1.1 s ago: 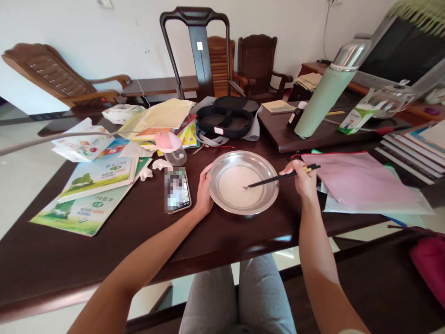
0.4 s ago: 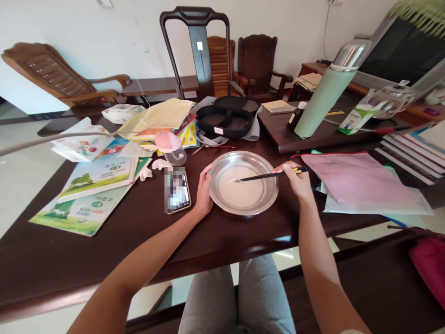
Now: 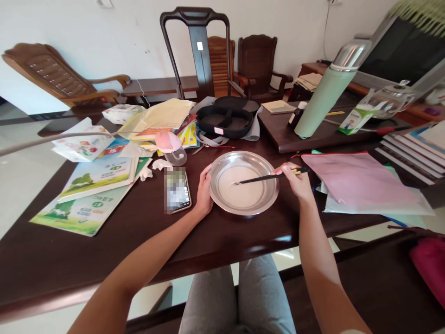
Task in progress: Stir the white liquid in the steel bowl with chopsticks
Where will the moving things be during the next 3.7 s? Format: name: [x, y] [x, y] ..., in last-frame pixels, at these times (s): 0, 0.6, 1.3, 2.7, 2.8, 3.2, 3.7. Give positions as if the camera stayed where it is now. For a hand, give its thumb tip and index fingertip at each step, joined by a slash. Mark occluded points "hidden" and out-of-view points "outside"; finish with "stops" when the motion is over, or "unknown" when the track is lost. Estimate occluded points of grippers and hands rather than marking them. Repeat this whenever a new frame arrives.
pair of black chopsticks: [273, 176] [285, 175] [271, 179] [279, 175] [284, 177] [285, 176] [281, 180]
right hand: [282, 166]/[278, 175] [293, 159]/[287, 173] [278, 169]/[276, 179] [287, 162]/[282, 173] [293, 161]/[287, 174] [294, 160]/[287, 173] [289, 163]/[284, 176]

